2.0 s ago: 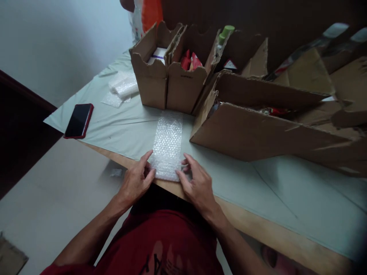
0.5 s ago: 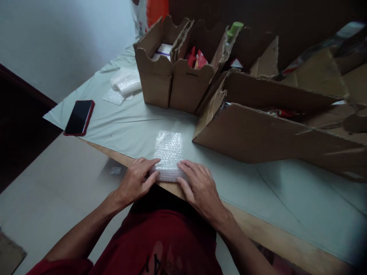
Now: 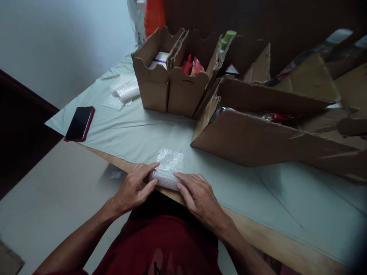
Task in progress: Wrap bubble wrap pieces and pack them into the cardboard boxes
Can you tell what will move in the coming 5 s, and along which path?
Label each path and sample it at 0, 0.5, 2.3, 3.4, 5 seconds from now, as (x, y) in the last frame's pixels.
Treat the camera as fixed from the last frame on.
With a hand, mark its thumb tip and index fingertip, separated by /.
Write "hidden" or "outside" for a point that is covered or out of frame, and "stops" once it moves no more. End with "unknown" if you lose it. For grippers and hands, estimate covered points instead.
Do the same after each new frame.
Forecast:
clear bubble wrap strip: (168, 171) (172, 162) (282, 147) hidden hidden
cardboard box with rice crackers: (270, 130) (270, 130) (276, 127) (258, 135) (288, 174)
left hand: (156, 177)/(161, 164) (152, 177)/(151, 167) (228, 136)/(243, 139) (232, 152)/(216, 124) (233, 184)/(233, 148)
right hand: (180, 181)/(172, 174) (179, 174)/(175, 165) (281, 139)/(284, 146) (276, 168)/(276, 160) (290, 216)/(281, 210)

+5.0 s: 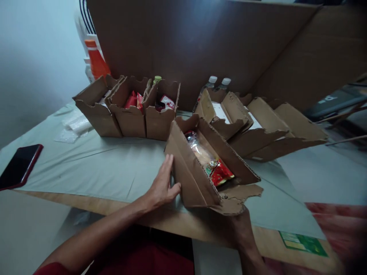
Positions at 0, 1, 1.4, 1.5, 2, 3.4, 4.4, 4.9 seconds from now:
cardboard box with rice crackers: (205, 167) (196, 142) (190, 122) (193, 103) stops
cardboard box with maroon and white pouch: (161, 113) (161, 113) (161, 113) (161, 113) (161, 113) (188, 181) (206, 150) (209, 143)
left hand: (178, 185)/(172, 155) (175, 174)/(178, 153) (174, 143)/(171, 147) (174, 142)/(171, 147) (164, 168)/(168, 163) (145, 184)/(141, 164) (166, 178)/(163, 155) (162, 182)/(161, 162)
right hand: (218, 199)/(216, 196) (202, 174)/(200, 173) (198, 171)/(195, 166) (197, 173)/(194, 169) (196, 173)/(192, 170) unknown

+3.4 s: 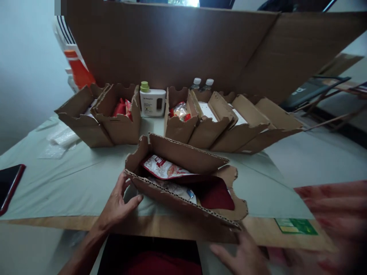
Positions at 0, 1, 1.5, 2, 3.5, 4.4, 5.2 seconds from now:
clear bubble wrap strip: (68, 138) (68, 138) (68, 138) (68, 138) (131, 187) (160, 193) (160, 192)
cardboard box with maroon and white pouch: (183, 183) (197, 148) (199, 142) stops
left hand: (141, 194)/(134, 172) (162, 183)/(156, 160) (158, 187)/(155, 168) (101, 210)/(113, 194) (108, 207)/(104, 187) (106, 196)/(106, 197) (125, 194)/(128, 190)

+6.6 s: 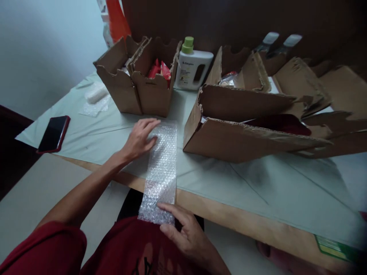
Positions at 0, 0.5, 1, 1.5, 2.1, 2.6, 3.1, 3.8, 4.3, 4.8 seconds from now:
clear bubble wrap strip: (161, 171) (164, 151) (164, 148) (165, 161) (167, 161) (165, 163) (164, 177) (170, 190) (263, 211) (317, 123)
left hand: (153, 138)/(160, 125) (148, 167)/(152, 153) (151, 155)/(152, 138) (147, 177)/(155, 167) (151, 178)/(158, 167) (151, 165)/(152, 155) (160, 182)/(161, 173) (169, 202)/(176, 196) (200, 150)/(219, 116) (201, 141)/(217, 142)
right hand: (162, 225)/(156, 205) (182, 180)/(182, 160) (170, 178)/(161, 169) (169, 176)/(163, 171) (170, 177)/(163, 173) (169, 178)/(165, 170) (169, 181)/(166, 174) (183, 195)/(181, 178) (291, 208)/(288, 202) (336, 132)/(327, 118)

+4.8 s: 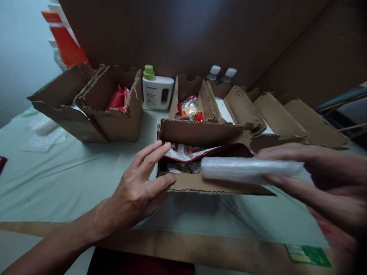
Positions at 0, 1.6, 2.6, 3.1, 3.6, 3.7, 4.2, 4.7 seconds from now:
clear bubble wrap strip: (249, 170) (146, 105) stops
cardboard box with maroon and white pouch: (206, 159) (206, 161) (209, 199) (142, 184) (155, 181) (158, 171) (165, 158) (156, 150)
left hand: (161, 180)/(175, 182) (156, 187)/(137, 151) (136, 235)/(123, 192) (108, 201)/(100, 178) (127, 202)/(102, 177) (135, 189)/(115, 163) (154, 210)/(140, 173) (137, 191)/(137, 164)
right hand: (267, 170)/(259, 152) (304, 195)/(298, 184) (208, 228)/(214, 210) (170, 227)/(173, 203) unknown

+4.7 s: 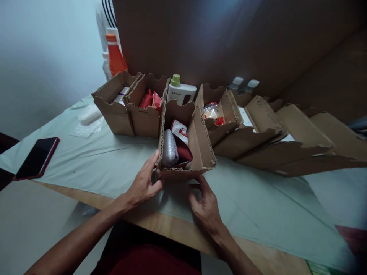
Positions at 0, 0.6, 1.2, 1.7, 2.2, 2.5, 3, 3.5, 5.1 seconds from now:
cardboard box with maroon and white pouch: (183, 145) (180, 113) (180, 113) (180, 113) (180, 113) (180, 113) (180, 113) (180, 113) hidden
cardboard box with red snack bags: (148, 108) (148, 108) (148, 108) (148, 108) (148, 108) (144, 112) (170, 175) (206, 151) (188, 148)
left hand: (161, 179)/(163, 156) (163, 143)/(160, 143) (177, 164)/(180, 159) (172, 204)/(181, 186) (119, 182)/(123, 175) (116, 181)/(119, 175) (123, 193)/(114, 170) (165, 172)/(163, 152) (138, 209)/(147, 205)
right hand: (188, 189)/(189, 172) (187, 182)/(184, 170) (191, 181)/(189, 167) (141, 230)/(146, 186) (149, 121)/(150, 102) (148, 122)/(144, 125) (235, 213)/(250, 180) (218, 180)/(221, 173) unknown

